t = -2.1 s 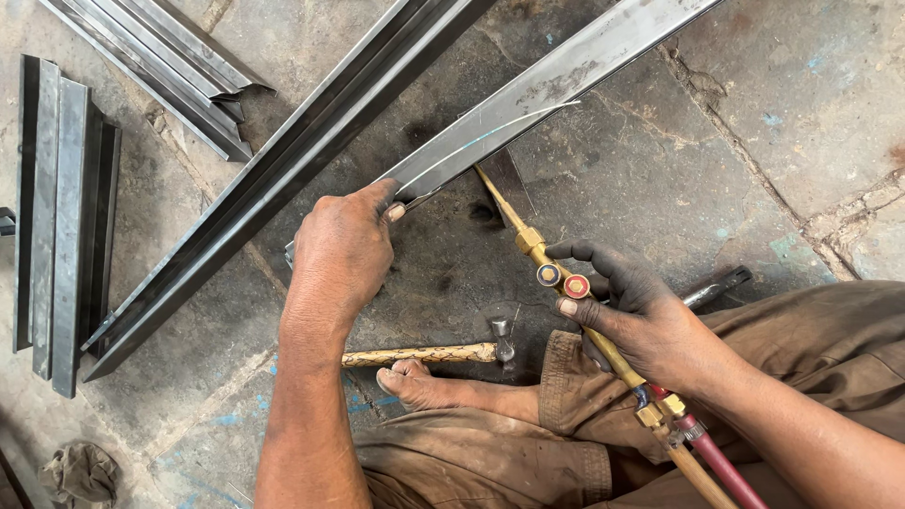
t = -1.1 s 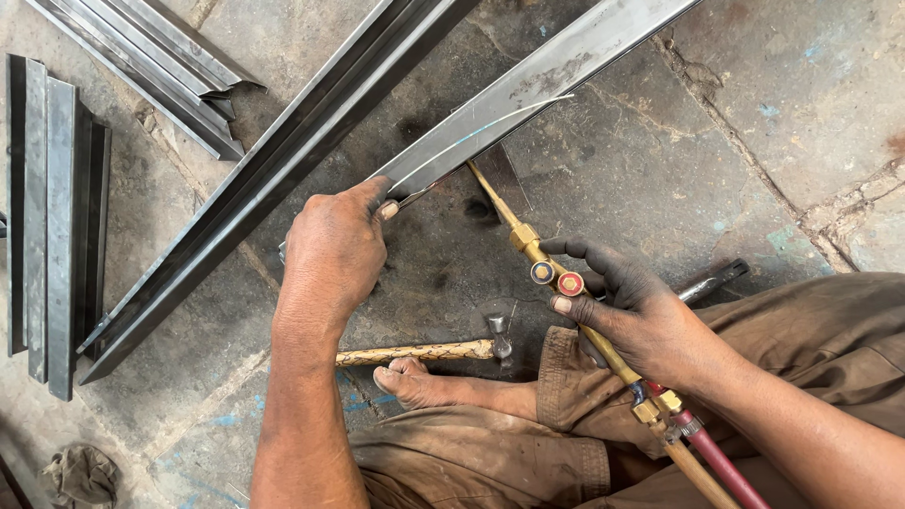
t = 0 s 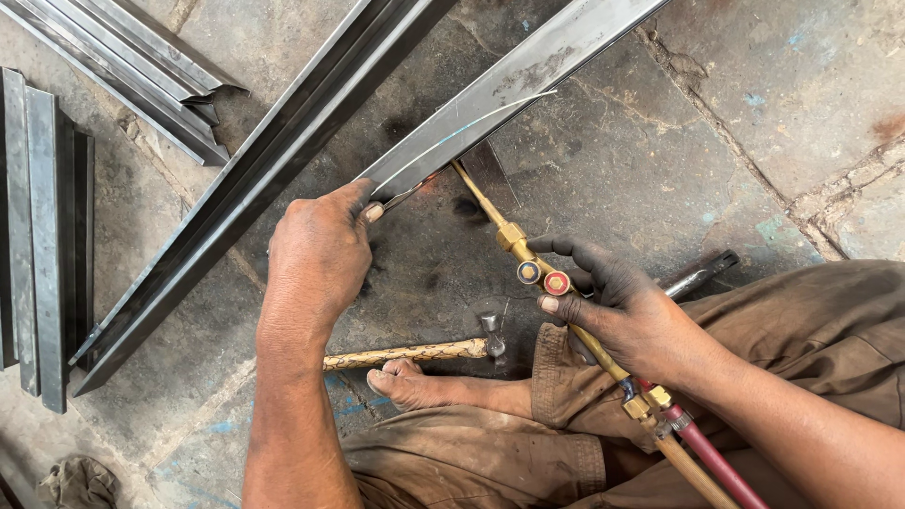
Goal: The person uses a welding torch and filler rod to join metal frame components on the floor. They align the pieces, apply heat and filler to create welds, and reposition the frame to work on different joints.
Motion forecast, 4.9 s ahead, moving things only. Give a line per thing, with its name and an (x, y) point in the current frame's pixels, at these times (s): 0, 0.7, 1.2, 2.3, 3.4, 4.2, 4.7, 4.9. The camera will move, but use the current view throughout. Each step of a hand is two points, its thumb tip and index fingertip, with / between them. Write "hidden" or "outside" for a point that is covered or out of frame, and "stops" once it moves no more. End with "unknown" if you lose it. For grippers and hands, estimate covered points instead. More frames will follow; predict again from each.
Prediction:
brass welding torch: (544, 280) (545, 285) (542, 318) (570, 297) (557, 304) (551, 308) stops
thin filler rod: (450, 137) (444, 140) (386, 158) (368, 272) (235, 305) (231, 304) stops
small flat metal tab: (402, 197) (398, 201) (382, 199) (403, 213) stops
left hand: (374, 210)/(376, 192) (375, 215)/(372, 190) (350, 213)/(355, 195) (400, 274)/(381, 263) (403, 255)/(397, 249) stops
right hand: (547, 306)/(542, 251) (546, 313)/(537, 253) (549, 352)/(546, 302) (567, 322)/(561, 278) (556, 332)/(545, 278) stops

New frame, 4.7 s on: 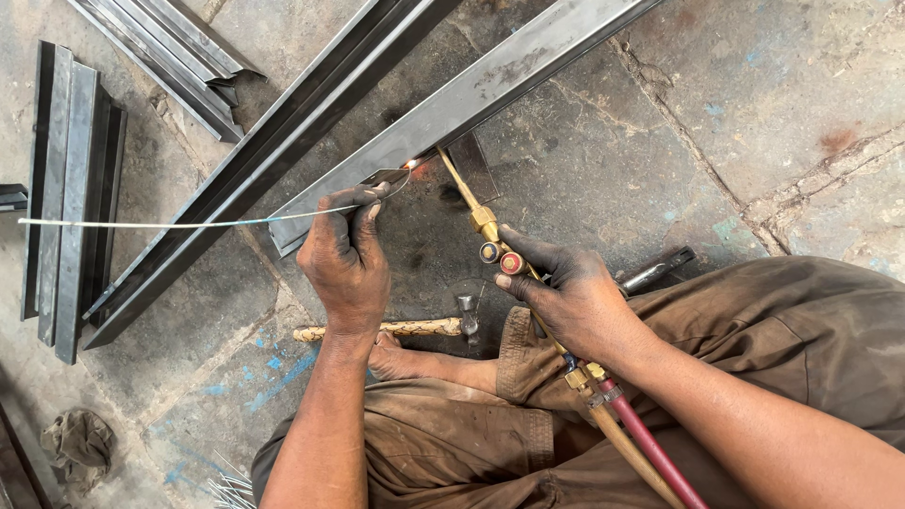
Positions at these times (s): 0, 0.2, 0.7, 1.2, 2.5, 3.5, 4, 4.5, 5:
brass welding torch: (505, 259) (505, 259) (504, 259) (505, 258) (505, 252) (532, 230) (519, 299) (516, 324) (530, 265)
thin filler rod: (215, 225) (213, 226) (212, 228) (213, 228) (217, 252) (519, 251) (584, 333) (595, 370) (601, 342)
left hand: (375, 201)/(369, 192) (374, 201)/(369, 194) (373, 201)/(367, 192) (375, 201)/(367, 193) (365, 204)/(358, 199) (496, 303)/(483, 261) (486, 347)/(479, 320) (476, 358)/(478, 326) (500, 317)/(490, 272)
right hand: (501, 283)/(502, 231) (503, 283)/(501, 232) (500, 284)/(499, 232) (502, 284)/(501, 229) (504, 280)/(502, 227) (538, 256)/(547, 234) (521, 324)/(525, 294) (511, 342)/(519, 311) (486, 252)/(485, 228)

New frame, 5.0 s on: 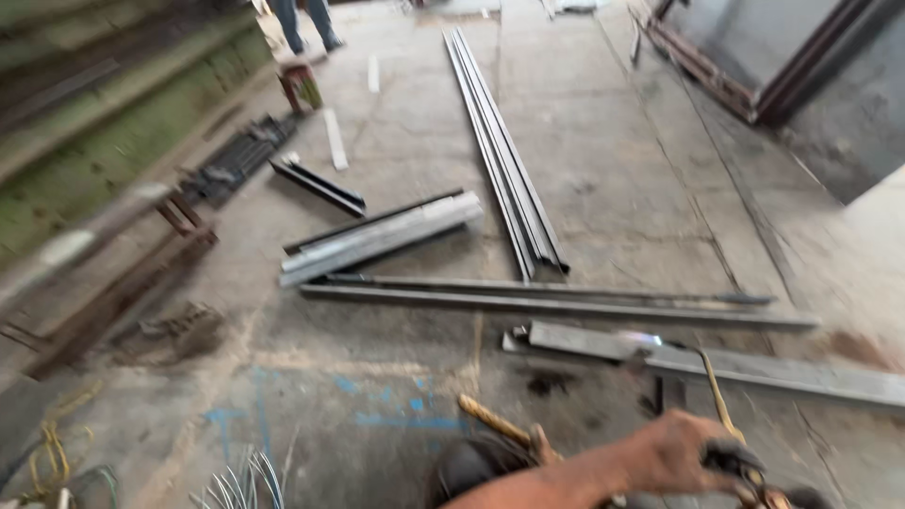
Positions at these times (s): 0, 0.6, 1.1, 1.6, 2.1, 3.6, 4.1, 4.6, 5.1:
brass welding torch: (756, 481) (782, 505) (799, 503) (801, 497) (723, 492) (647, 474) stops
thin filler rod: outside outside (878, 507) (718, 396) (628, 334) (661, 374) stops
left hand: (743, 489)/(742, 455) outside/(769, 474) (766, 503)/(775, 470) (722, 421)/(723, 396) (657, 347)/(639, 335) (651, 371)/(647, 370) (654, 377)/(646, 371) stops
right hand: (725, 448)/(726, 436) outside outside/(793, 506) outside/(787, 492) outside/(717, 485) outside/(652, 457) (652, 507)/(653, 454) stops

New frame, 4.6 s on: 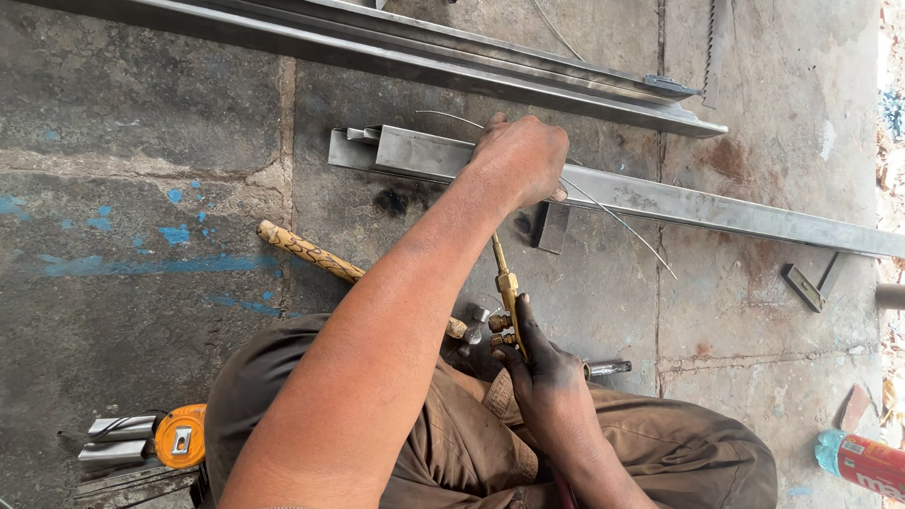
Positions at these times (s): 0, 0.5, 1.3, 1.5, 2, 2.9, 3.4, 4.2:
brass welding torch: (512, 311) (515, 310) (511, 315) (512, 315) (513, 314) (545, 351) (519, 350) (515, 346)
thin filler rod: (567, 182) (570, 182) (566, 184) (566, 184) (567, 183) (512, 189) (474, 193) (493, 325)
left hand: (559, 199)/(546, 180) (560, 199)/(547, 181) (561, 204)/(544, 180) (561, 205)/(545, 179) (560, 204)/(543, 183) (550, 118)/(555, 135) (512, 211)/(515, 191) (508, 229)/(507, 232)
right hand: (506, 352)/(524, 292) (510, 351)/(527, 292) (506, 356)/(524, 296) (507, 357)/(525, 293) (508, 358)/(526, 297) (532, 391)/(560, 335) (516, 406)/(542, 343) (515, 401)/(540, 335)

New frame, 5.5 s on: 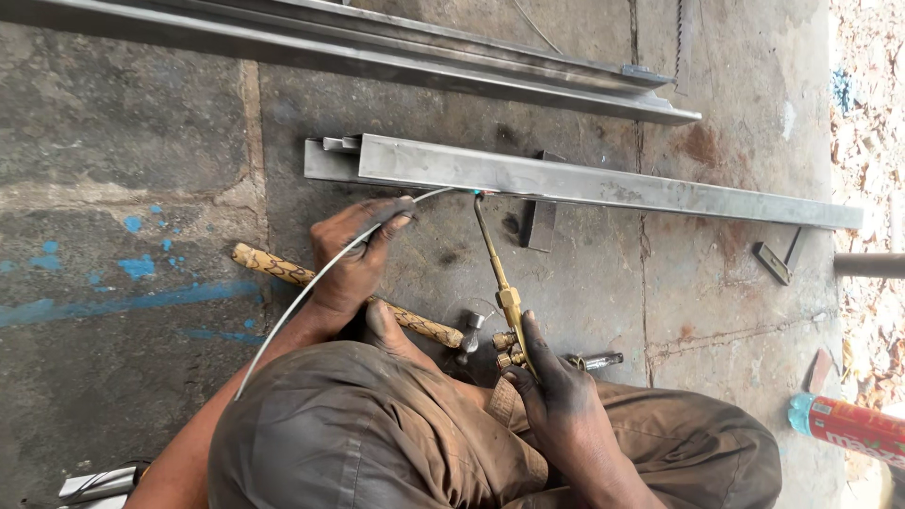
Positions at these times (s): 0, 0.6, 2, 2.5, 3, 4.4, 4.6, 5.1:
thin filler rod: (322, 270) (319, 272) (314, 267) (314, 268) (310, 265) (311, 266) (314, 270) (294, 265)

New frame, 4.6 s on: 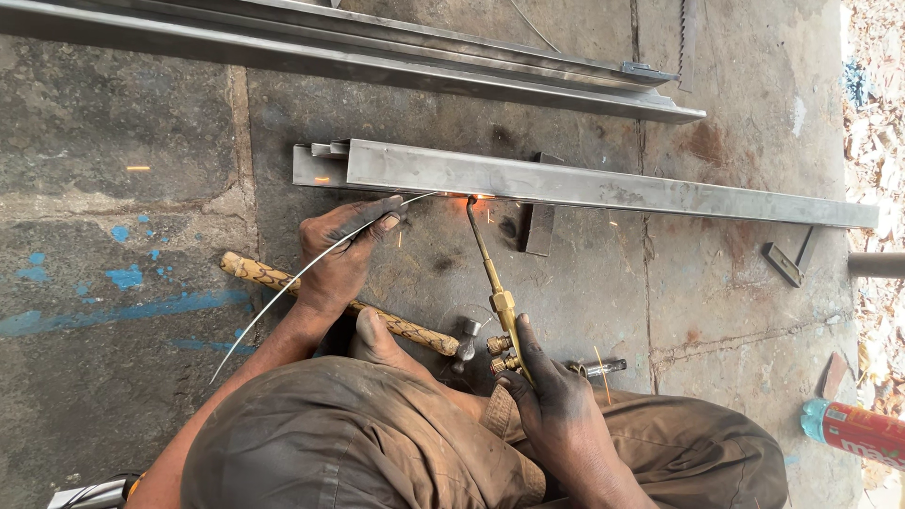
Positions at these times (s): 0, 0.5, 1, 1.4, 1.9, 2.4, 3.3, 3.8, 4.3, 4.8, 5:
brass welding torch: (508, 327) (511, 323) (510, 331) (517, 325) (512, 382) (577, 396) (498, 360) (498, 349) stops
thin filler rod: (307, 267) (286, 262) (252, 251) (103, 339) outside (462, 166) (582, 261) (566, 268) (566, 262) (577, 261) (579, 261)
left hand: (397, 223)/(393, 201) (384, 220)/(381, 200) (335, 226)/(344, 203) (136, 307)/(156, 286) (204, 293)/(189, 240) (518, 229)/(494, 197) (496, 226)/(490, 227) (487, 236)/(485, 228) (481, 233)/(483, 226) stops
right hand: (507, 379)/(523, 307) (506, 376)/(526, 302) (506, 387)/(530, 316) (510, 379)/(534, 311) (502, 463)/(527, 369) (582, 452)/(562, 382) (488, 403)/(515, 342) (494, 394)/(515, 334) (496, 393)/(518, 332) (491, 385)/(511, 328) (493, 384)/(511, 327)

